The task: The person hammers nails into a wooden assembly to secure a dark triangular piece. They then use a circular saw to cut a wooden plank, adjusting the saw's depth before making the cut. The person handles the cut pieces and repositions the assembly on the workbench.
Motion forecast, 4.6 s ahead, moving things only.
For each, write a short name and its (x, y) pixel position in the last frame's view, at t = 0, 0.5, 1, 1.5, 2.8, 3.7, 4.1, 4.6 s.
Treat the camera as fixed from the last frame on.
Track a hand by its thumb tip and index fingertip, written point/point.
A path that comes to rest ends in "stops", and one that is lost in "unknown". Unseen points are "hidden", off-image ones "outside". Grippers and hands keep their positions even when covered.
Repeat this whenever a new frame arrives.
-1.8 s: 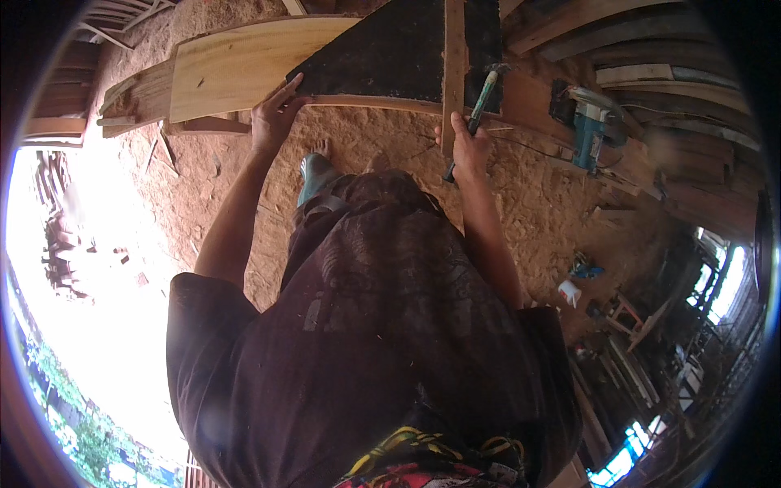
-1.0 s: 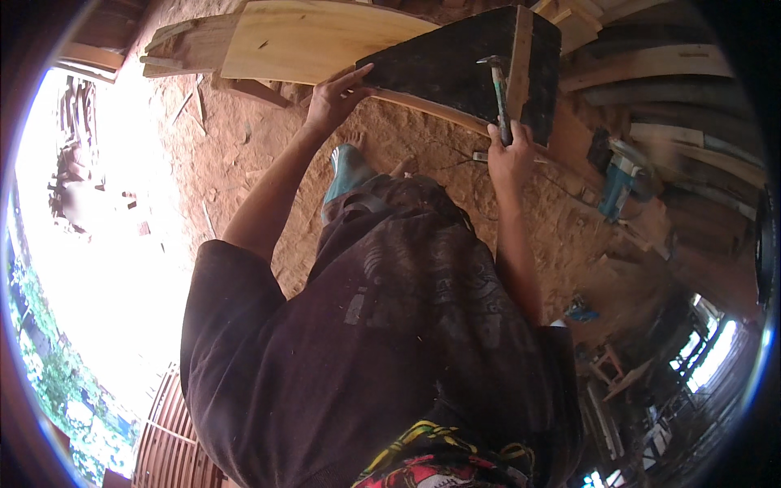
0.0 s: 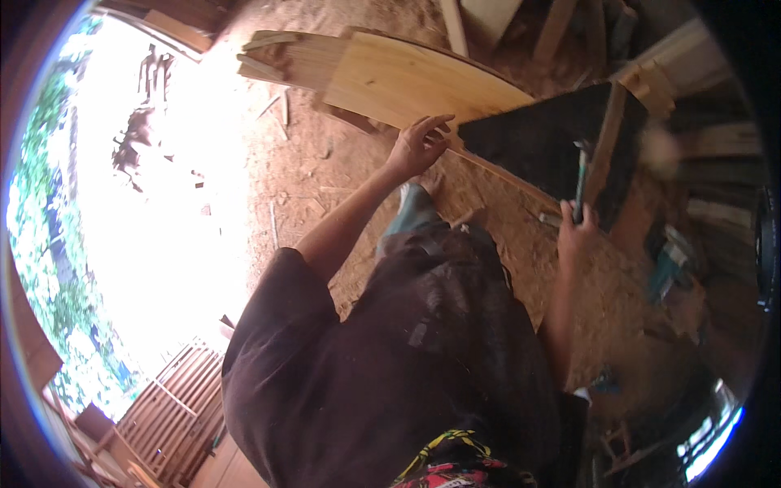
hammer with green handle: (582, 174) (580, 173) (577, 171) (568, 165) (579, 163) (579, 165) (581, 163) (590, 168)
dark triangular panel with wooden strip: (559, 146) (551, 142) (548, 145) (545, 136) (543, 133) (540, 135) (544, 129) (555, 130)
left hand: (443, 140)/(447, 117) (357, 89)/(356, 80) (350, 80)/(345, 78) (351, 80)/(351, 81) (537, 172)/(541, 166) (537, 177)/(544, 172) (535, 177)/(542, 172) (545, 182)/(550, 175)
right hand: (565, 200)/(571, 205) (563, 197)/(567, 204) (560, 195)/(570, 199) (558, 192)/(568, 194) (560, 191)/(565, 191) (559, 195)/(563, 191) (564, 192)/(566, 191) (571, 192)/(572, 192)

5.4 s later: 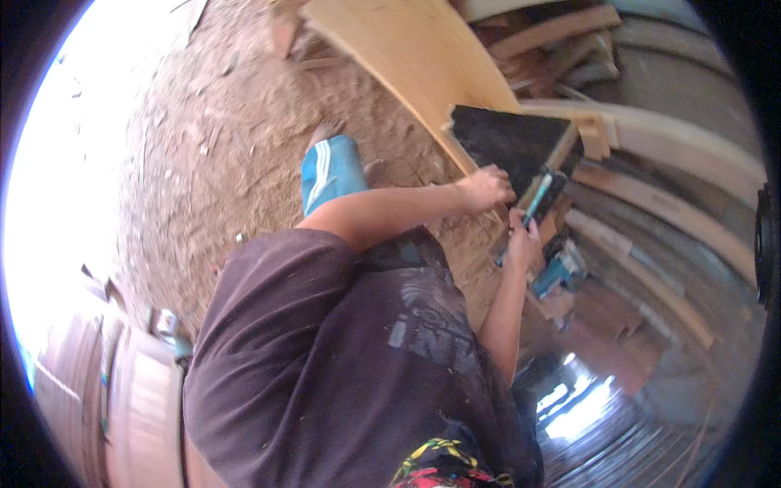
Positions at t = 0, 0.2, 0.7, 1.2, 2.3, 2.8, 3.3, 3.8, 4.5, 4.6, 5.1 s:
hammer with green handle: (537, 201) (546, 215) (483, 260) (501, 243) (509, 216) (503, 214) (502, 212) (513, 209) (510, 210) (509, 211) (514, 216)
dark triangular panel with wooden strip: (519, 144) (507, 144) (507, 144) (507, 144) (503, 146) (490, 143) (494, 140) (491, 130) stops
left hand: (492, 201)/(503, 197) (487, 188)/(498, 184) (484, 180)/(491, 178) (486, 177)/(500, 168) (471, 165)/(490, 142) (425, 131)/(460, 94) (419, 126)/(459, 101) (417, 122)/(462, 105) (417, 123)/(453, 117) (418, 124)/(454, 119) (412, 116)/(451, 124)
right hand: (512, 207)/(513, 212) (519, 221)/(516, 223) (460, 267)/(460, 266) (479, 262)/(496, 254) (492, 228)/(498, 233) (484, 221)/(474, 233) (480, 221)/(471, 230) (490, 218)/(478, 224) (488, 217)/(475, 226) (489, 217)/(476, 226) (495, 224)/(490, 224)

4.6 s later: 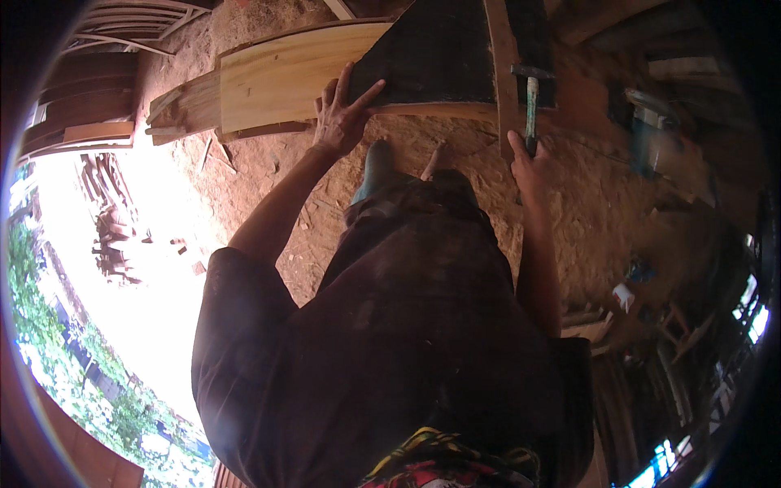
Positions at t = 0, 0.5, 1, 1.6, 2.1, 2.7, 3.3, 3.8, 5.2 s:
hammer with green handle: (531, 109) (532, 109) (498, 124) (493, 131) (512, 138) (482, 132) (486, 134) (543, 107) (529, 107)
dark triangular panel with wooden strip: (447, 56) (447, 56) (449, 55) (449, 59) (447, 57) (447, 57) (450, 57) (461, 42) (452, 55)
left hand: (372, 110)/(384, 84) (364, 109)/(387, 88) (360, 110)/(390, 90) (363, 113)/(390, 93) (363, 114)/(390, 93) (366, 112)/(392, 92) (366, 112)/(394, 93) (371, 110)/(376, 85) (271, 92)/(274, 85)
right hand: (511, 131)/(514, 147) (514, 133)/(519, 136) (490, 161)/(497, 155) (487, 162)/(495, 163) (490, 164)/(497, 162) (479, 161)/(487, 167) (484, 159)/(498, 170) (528, 128)/(541, 132) (510, 126)/(517, 139)

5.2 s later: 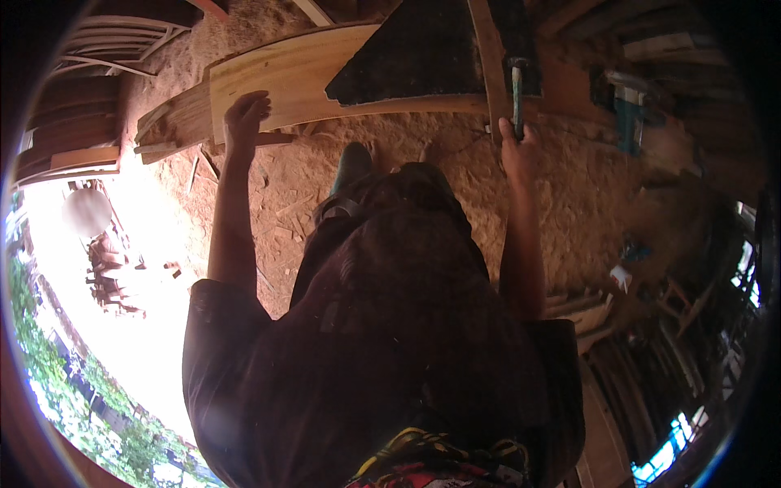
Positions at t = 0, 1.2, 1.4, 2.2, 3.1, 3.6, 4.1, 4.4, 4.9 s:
hammer with green handle: (516, 98) (509, 93) (508, 91) (512, 95) (442, 109) (504, 94) (509, 101) (508, 101) (451, 123)
left hand: (261, 101)/(263, 94) (397, 88)/(399, 81) (398, 91)/(401, 84) (402, 95)/(407, 84) (404, 93)/(398, 76) (383, 101)/(377, 73) (360, 105)/(345, 67) stops
right hand: (500, 117)/(507, 130) (494, 116)/(504, 136) (495, 115)/(503, 136) (500, 115)/(508, 131) (453, 145)/(453, 113) (493, 120)/(511, 112) (493, 124)/(510, 137) (494, 123)/(509, 129) (456, 151)/(461, 151)

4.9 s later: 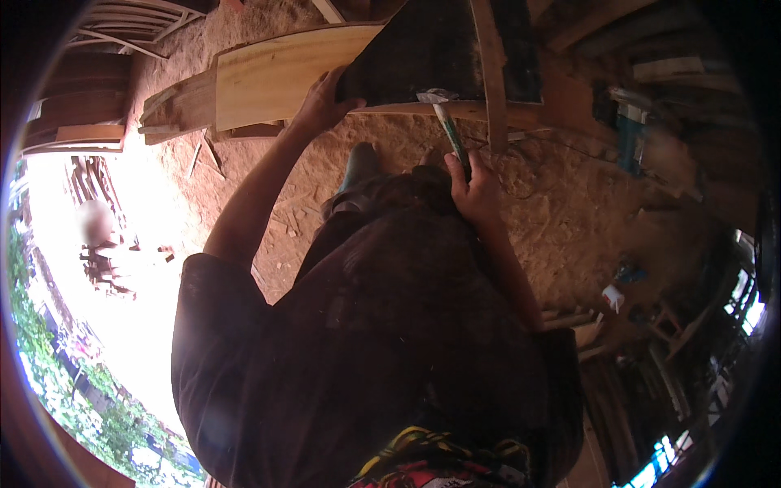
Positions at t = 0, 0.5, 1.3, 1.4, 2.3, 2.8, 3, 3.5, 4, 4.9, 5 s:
hammer with green handle: (449, 128) (460, 119) (457, 121) (437, 125) (436, 123) (441, 125) (419, 118) (431, 110) (472, 147) stops
left hand: (364, 102)/(347, 61) (364, 102)/(345, 62) (366, 102)/(347, 62) (366, 100)/(347, 61) (348, 96)/(341, 79) (351, 100)/(351, 102) (352, 100)/(349, 98) (349, 103)/(352, 107) (246, 88)/(248, 81) (339, 92)/(346, 87) (345, 92)/(351, 87)
right hand: (452, 156)/(458, 156) (443, 146)/(451, 152) (440, 144)/(450, 151) (437, 146)/(448, 154) (433, 150)/(446, 156) (434, 151)/(448, 159) (421, 146)/(436, 150) (430, 137)/(441, 145) (452, 175)/(459, 174) (455, 179)/(457, 180) (455, 178)/(456, 180)

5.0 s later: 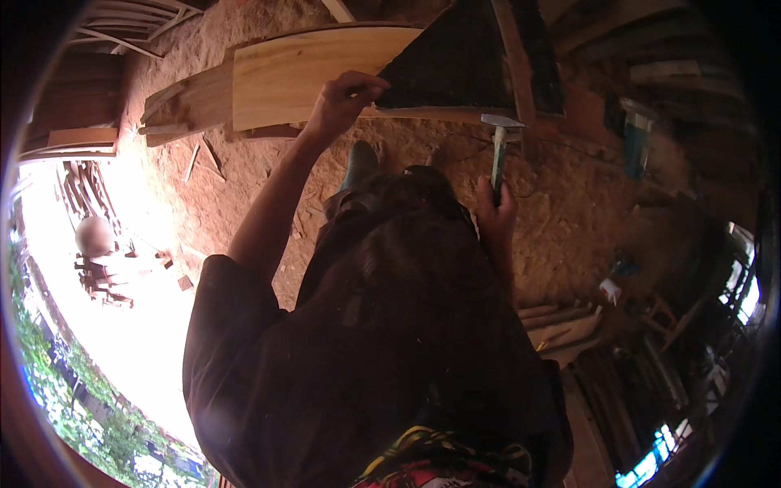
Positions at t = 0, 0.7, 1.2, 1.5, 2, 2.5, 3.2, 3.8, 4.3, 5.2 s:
hammer with green handle: (498, 156) (495, 166) (494, 160) (481, 146) (448, 123) (436, 120) (529, 117) (529, 128) (529, 127) (444, 124)
left hand: (377, 91)/(383, 86) (395, 93)/(402, 88) (396, 95)/(404, 88) (397, 98)/(407, 92) (401, 97)/(404, 87) (401, 100)/(400, 84) (387, 99)/(368, 77) (389, 96)/(373, 85) (392, 96)/(385, 70) (391, 97)/(384, 62)
right hand: (483, 181)/(481, 182) (480, 185)/(476, 189) (478, 182)/(477, 185) (472, 172)/(474, 170) (449, 155)/(455, 154) (438, 149)/(450, 149) (512, 135)/(539, 132) (510, 140)/(530, 141) (510, 141)/(532, 139) (445, 156)/(455, 153)

